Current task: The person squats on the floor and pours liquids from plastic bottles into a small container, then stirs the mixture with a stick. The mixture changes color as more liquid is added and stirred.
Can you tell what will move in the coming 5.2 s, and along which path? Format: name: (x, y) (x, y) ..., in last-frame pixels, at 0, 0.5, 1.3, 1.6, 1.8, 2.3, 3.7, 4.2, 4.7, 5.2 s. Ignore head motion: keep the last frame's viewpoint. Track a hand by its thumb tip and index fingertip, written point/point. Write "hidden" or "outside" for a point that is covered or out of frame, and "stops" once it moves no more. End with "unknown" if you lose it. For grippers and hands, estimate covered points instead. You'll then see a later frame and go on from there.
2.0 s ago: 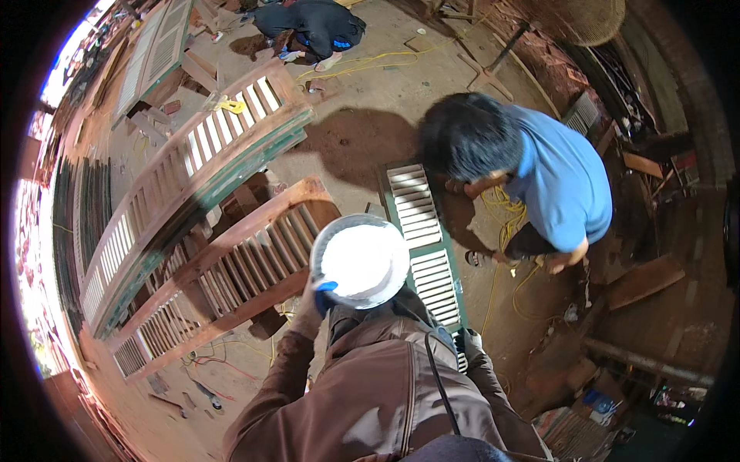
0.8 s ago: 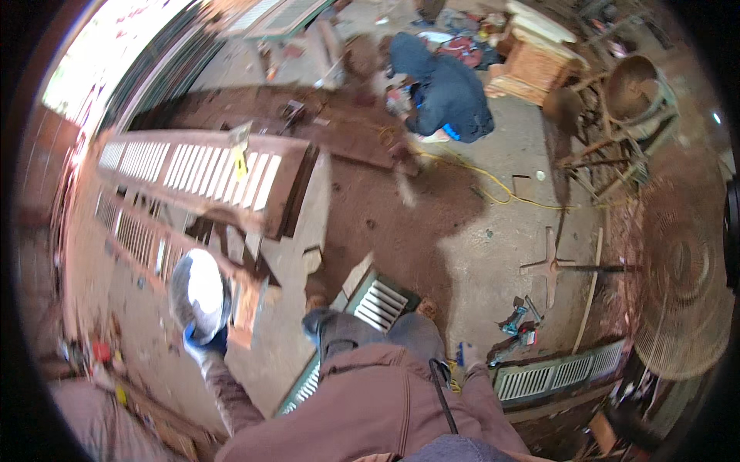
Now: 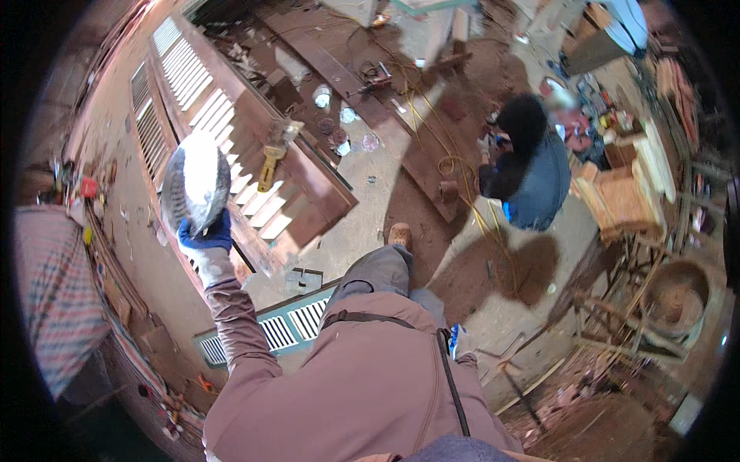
round container of white powder: (197, 185) (231, 137) (203, 77) (202, 35) (214, 9) outside outside outside outside outside
left hand: (187, 218)/(197, 203) (223, 168)/(230, 162) (204, 96)/(209, 102) (196, 47)/(199, 55) (207, 16)/(210, 25) outside outside outside outside outside
right hand: (458, 323)/(453, 326) (513, 229)/(513, 236) (377, 11)/outside (406, 36)/(410, 14) (400, 39)/(403, 19) (365, 20)/(379, 31) outside outside outside outside

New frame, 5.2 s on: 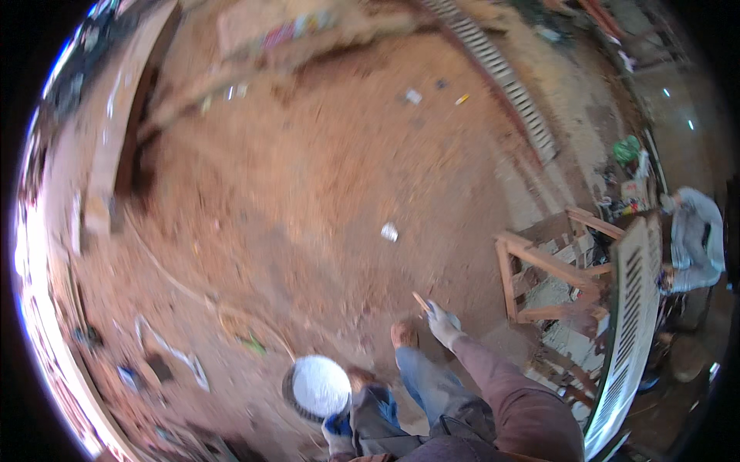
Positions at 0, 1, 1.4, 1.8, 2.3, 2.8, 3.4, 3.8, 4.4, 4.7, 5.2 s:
round container of white powder: (317, 388) (509, 28) (567, 30) (613, 54) (645, 105) (632, 125) (616, 143) stops
thin wooden stick: (425, 307) hidden hidden hidden hidden hidden hidden hidden (656, 162) (653, 163) (648, 164)
clear plastic bottle of pale yellow liquid: hidden hidden (630, 206) (630, 206) (630, 206) (630, 206) (630, 206) (641, 172) (630, 163) (625, 148) (623, 155)
red bottle cap: hidden hidden hidden hidden (645, 206) (645, 206) (640, 207) (653, 176) (650, 164) (643, 148) (641, 162)
left hand: (339, 410)/(340, 406) (459, 76)/(455, 72) (527, 54)/(521, 51) (579, 56)/(579, 59) (621, 99)/(620, 105) (612, 116)/(612, 117) (604, 132)/(603, 127) (636, 161)/(645, 162) (624, 152)/(627, 160) (626, 151)/(627, 153) (620, 151)/(626, 152)
right hand: (427, 312)/(429, 301) (559, 238)/(559, 234) (611, 153)/(610, 151) (609, 187)/(606, 190) (639, 195)/(638, 199) (646, 178)/(645, 181) (639, 203)/(641, 210) (652, 173)/(653, 177) (650, 160)/(650, 164) (649, 170)/(650, 174) (643, 162)/(642, 166)

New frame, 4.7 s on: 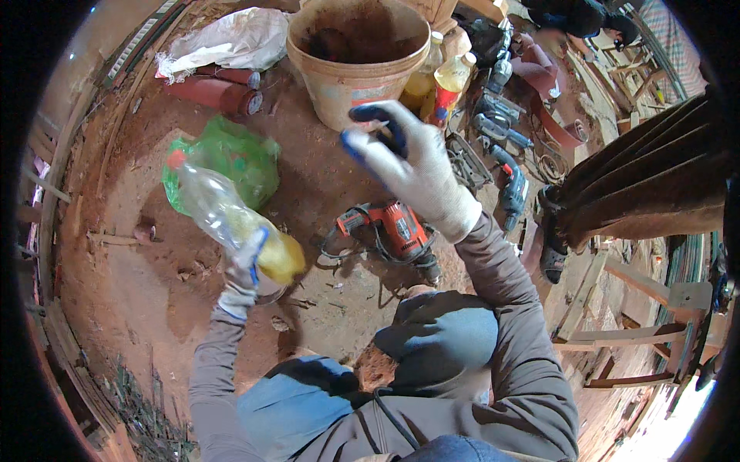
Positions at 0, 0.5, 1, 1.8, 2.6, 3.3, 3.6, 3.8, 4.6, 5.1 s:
thin wooden stick: (329, 162) (327, 180) (362, 232) (354, 254) (330, 245) (327, 248) (325, 250) (315, 248) (293, 234) (333, 219)
clear plastic bottle of pale yellow liquid: (234, 219) (306, 252) (303, 305) (280, 306) (238, 315) (233, 316) (232, 314) (234, 313) (242, 331) (192, 332)
red bottle cap: (176, 159) (316, 210) (295, 243) (269, 287) (278, 268) (267, 277) (261, 281) (248, 282) (206, 337) (148, 334)
left hand: (282, 254)/(280, 237) (322, 290)/(280, 244) (322, 336)/(308, 292) (279, 338)/(252, 295) (242, 347)/(212, 310) (237, 347)/(207, 310) (241, 344)/(209, 309) (245, 343)/(210, 308) (274, 338)/(241, 302) (247, 325)/(212, 303)
right hand: (351, 144)/(358, 119) (306, 196)/(319, 178) (299, 280)/(326, 267) (308, 283)/(297, 256) (316, 262)/(310, 240) (315, 266)/(306, 247) (314, 271)/(304, 249) (304, 271)/(293, 247) (289, 296)/(272, 294) (263, 253)/(258, 231)

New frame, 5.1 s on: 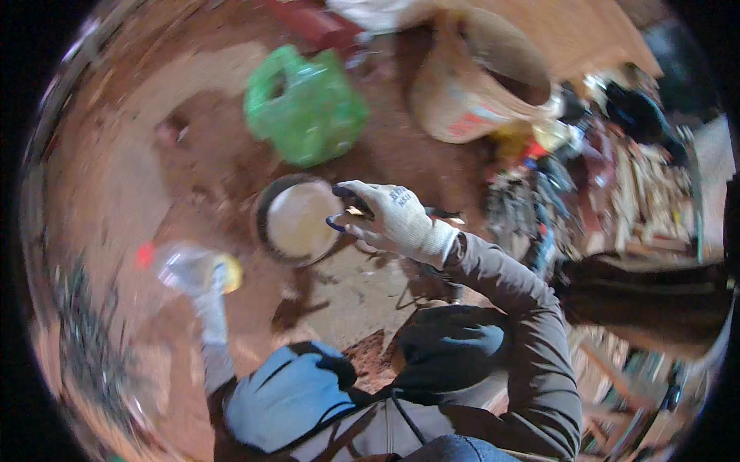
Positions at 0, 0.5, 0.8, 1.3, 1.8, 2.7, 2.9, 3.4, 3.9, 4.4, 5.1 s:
thin wooden stick: (439, 218) hidden hidden hidden (610, 244) (570, 184) (607, 233) (589, 200) (582, 227) (597, 223) (603, 188)
clear plastic bottle of pale yellow liquid: (193, 268) (170, 269) stops
red bottle cap: (146, 255) (128, 280) stops
red-labelled bottle of thick yellow liquid: (539, 143) (539, 143) (538, 149) (631, 165) (500, 249) (437, 277) (450, 265) (426, 239) (440, 229) (443, 220) (448, 223)
left hand: (250, 279)/(222, 240) (205, 267)/(172, 263) (217, 291)/(185, 292) (511, 231)/(526, 151) (498, 259)/(492, 231) (434, 251)/(444, 242) (434, 255)/(443, 244) (413, 241)/(420, 229) (413, 232)/(411, 216) (427, 228)/(427, 216) (438, 230)/(444, 215)
right hand: (344, 218)/(345, 191) (565, 128)/(580, 128) (564, 135)/(570, 144) (661, 138)/(665, 145) (541, 202)/(553, 200) (469, 296)/(494, 269) (491, 237)/(505, 211) (494, 245)/(503, 220) (501, 237)/(505, 216) (508, 221)/(507, 195) (520, 219)/(503, 190)

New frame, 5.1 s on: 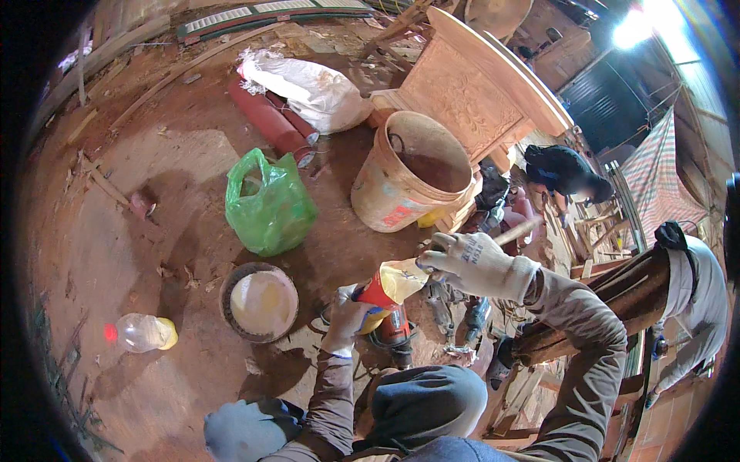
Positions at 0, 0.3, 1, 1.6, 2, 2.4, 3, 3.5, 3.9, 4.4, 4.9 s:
thin wooden stick: (504, 238) hidden hidden hidden hidden hidden hidden hidden hidden (397, 198) hidden
red-labelled bottle of thick yellow liquid: (386, 290) (383, 282) (384, 291) (358, 292) (354, 287) (348, 285) (344, 283) (342, 284) (339, 284) (337, 284) (336, 276)
left hand: (381, 299)/(384, 287) (378, 292)/(373, 278) (394, 310)/(389, 293) (349, 303)/(355, 286) (351, 293)/(357, 272) (339, 293)/(346, 272) (335, 293)/(341, 273) (336, 293)/(340, 271) (335, 293)/(339, 271) (334, 293)/(336, 270) (324, 291)/(332, 266)
right hand: (441, 277)/(425, 258) (444, 256)/(428, 241) (390, 263)/(401, 252) (359, 296)/(372, 270) (344, 297)/(359, 248) (336, 294)/(357, 249) (329, 291)/(347, 243) (327, 294)/(346, 246) (325, 292)/(343, 242) (323, 291)/(341, 238) (337, 278)/(356, 252)

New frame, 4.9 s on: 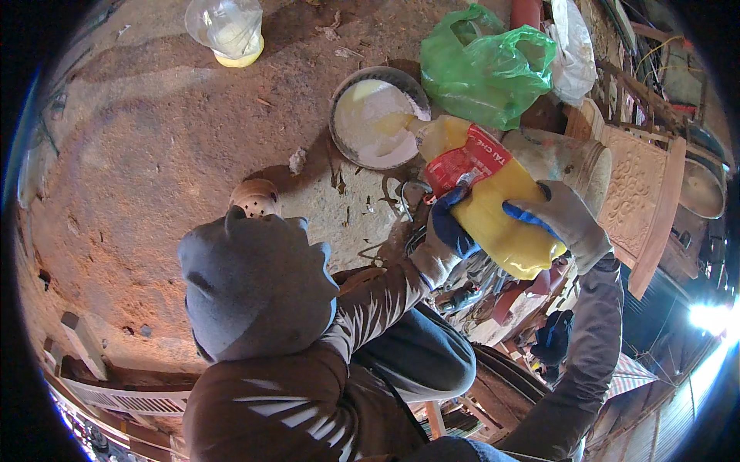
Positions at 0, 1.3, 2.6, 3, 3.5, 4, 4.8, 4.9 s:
red-labelled bottle of thick yellow liquid: (488, 192) (473, 187) (468, 193) (467, 195) (469, 199) (464, 204) (442, 193) (440, 198)
left hand: (457, 184)/(485, 176) (455, 196)/(479, 186) (456, 203)/(475, 195) (460, 207)/(474, 202) (461, 208)/(474, 203) (456, 215)/(464, 209) (449, 226)/(441, 201) (444, 227)/(435, 203)
right hand: (510, 207)/(523, 199) (484, 187)/(505, 181) (481, 193)/(501, 190) (487, 201)/(497, 199) (487, 206)/(494, 206) (485, 213)/(485, 207) (482, 212)/(480, 201) (492, 204)/(491, 193)

